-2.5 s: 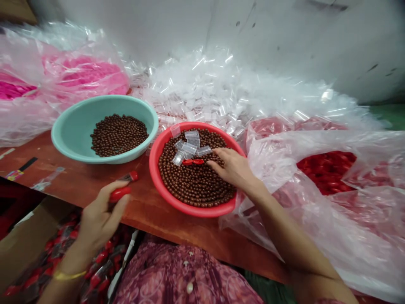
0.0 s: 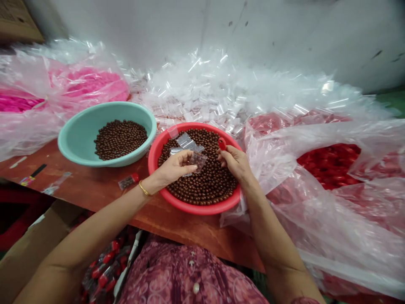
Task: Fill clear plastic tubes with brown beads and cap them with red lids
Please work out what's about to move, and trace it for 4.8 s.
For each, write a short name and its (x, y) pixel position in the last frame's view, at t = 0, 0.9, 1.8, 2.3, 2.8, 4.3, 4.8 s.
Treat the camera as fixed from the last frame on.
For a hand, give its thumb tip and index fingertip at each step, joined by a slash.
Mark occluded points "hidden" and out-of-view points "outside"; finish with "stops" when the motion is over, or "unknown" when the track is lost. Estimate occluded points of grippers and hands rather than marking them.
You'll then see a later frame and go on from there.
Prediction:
clear plastic tube: (197, 160) (191, 165) (192, 169) (190, 166) (187, 171) hidden hidden
red lid: (222, 144) (221, 151) (211, 162) (196, 157) (193, 164) hidden hidden
left hand: (201, 170)/(201, 161) (194, 170)/(196, 166) (194, 174)/(197, 169) (194, 172)/(196, 163) (195, 177)/(196, 167) unknown
right hand: (221, 152)/(219, 156) (217, 158)/(217, 157) (197, 176)/(208, 171) (200, 163)/(191, 156) (199, 174)/(188, 158) (319, 175)/(320, 173) (292, 164)/(292, 161)

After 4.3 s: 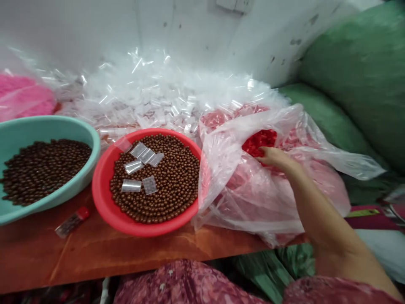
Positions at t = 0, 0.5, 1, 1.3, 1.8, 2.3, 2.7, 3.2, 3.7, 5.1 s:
handful of red lids: hidden hidden hidden (222, 129) (176, 154) (171, 153) stops
clear plastic tube: (149, 185) (149, 185) (152, 187) (155, 188) (152, 189) (156, 181) (160, 172) (158, 177) (150, 180) (143, 182)
red lid: hidden hidden hidden hidden hidden hidden (178, 171) (175, 163) (159, 169) (140, 172)
right hand: (257, 158)/(257, 156) (239, 152)/(239, 149) unknown

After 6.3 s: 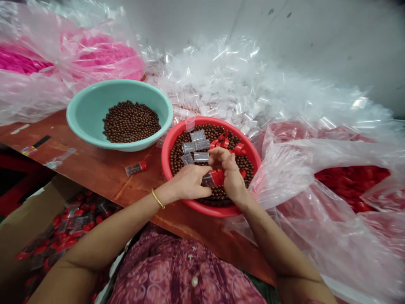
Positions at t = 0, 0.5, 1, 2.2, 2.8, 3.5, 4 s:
clear plastic tube: (201, 157) (201, 157) (201, 157) (208, 155) (210, 159) (214, 167) (207, 167)
red lid: hidden hidden (206, 175) (222, 162) (240, 151) (230, 154) (217, 158)
left hand: (207, 189)/(206, 187) (206, 187)/(206, 181) (98, 212)/(103, 209) (212, 152)/(206, 156) (205, 170)/(206, 172) (219, 175)/(216, 169) (212, 175)/(211, 169)
right hand: (227, 155)/(207, 153) (225, 143)/(194, 139) (206, 179)/(208, 175) (227, 166)/(221, 166) (238, 159)/(232, 161) (231, 157)/(219, 151) (219, 166)/(211, 152)

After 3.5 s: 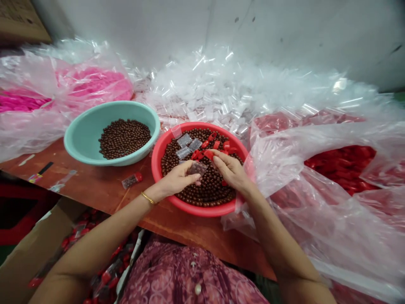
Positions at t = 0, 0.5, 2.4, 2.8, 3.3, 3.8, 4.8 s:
red lid: (210, 155) (199, 160) hidden hidden hidden hidden hidden
clear plastic tube: (184, 153) (184, 153) (184, 153) (186, 171) (193, 168) (203, 165) (193, 171)
red lid: hidden hidden (223, 170) (226, 163) (230, 161) (246, 163) (211, 163)
left hand: (204, 176)/(202, 170) (199, 177)/(198, 171) (104, 205)/(108, 198) (186, 169)/(184, 173) (200, 173)/(200, 174) (209, 173)/(209, 168) (201, 174)/(199, 175)
right hand: (214, 158)/(205, 153) (203, 167)/(196, 156) (224, 170)/(217, 169) (223, 167)/(223, 171) (227, 164)/(225, 166) (229, 161)/(231, 162) (198, 169)/(202, 168)

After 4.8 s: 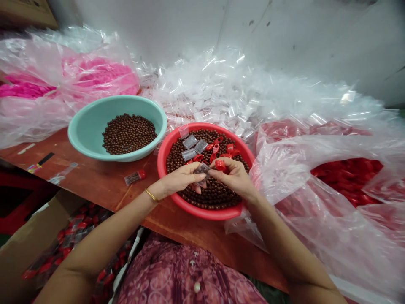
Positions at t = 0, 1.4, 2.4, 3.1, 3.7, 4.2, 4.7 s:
clear plastic tube: (201, 172) (198, 173) (204, 185) (120, 211) hidden hidden hidden
red lid: (220, 165) (205, 168) (213, 184) (126, 206) hidden hidden hidden
clear plastic tube: (189, 155) (189, 155) (189, 155) (189, 155) (189, 155) (191, 157) (199, 159)
red lid: hidden hidden hidden hidden (207, 166) (232, 155) (231, 156)
left hand: (210, 177)/(206, 177) (207, 182)/(200, 179) (203, 193)/(199, 191) (134, 206)/(128, 211) (156, 172)/(162, 168) (191, 157)/(188, 159) (214, 175)/(213, 173)
right hand: (207, 171)/(210, 170) (208, 175)/(199, 164) (222, 152)/(198, 156) (208, 160)/(204, 158) (213, 168)/(211, 168) (229, 156)/(232, 155) (236, 153)/(238, 154)

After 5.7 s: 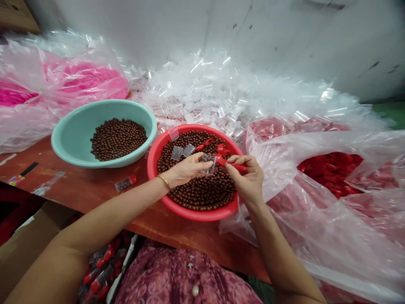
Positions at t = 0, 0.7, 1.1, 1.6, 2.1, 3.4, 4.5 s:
clear plastic tube: (208, 164) (207, 159) (209, 163) (206, 167) (209, 169) (212, 180) hidden
red lid: (233, 165) (243, 158) (226, 154) (213, 163) (215, 167) (220, 179) hidden
left hand: (215, 164)/(214, 161) (215, 168)/(214, 161) (216, 173)/(216, 164) (210, 175)/(209, 170) (210, 176)/(207, 174) (211, 184)/(208, 179) (177, 157)/(167, 156)
right hand: (227, 163)/(236, 164) (231, 161)/(233, 172) (230, 158)/(220, 155) (216, 169)/(210, 161) (214, 174)/(211, 157) (224, 146)/(202, 149) (210, 170)/(210, 173)

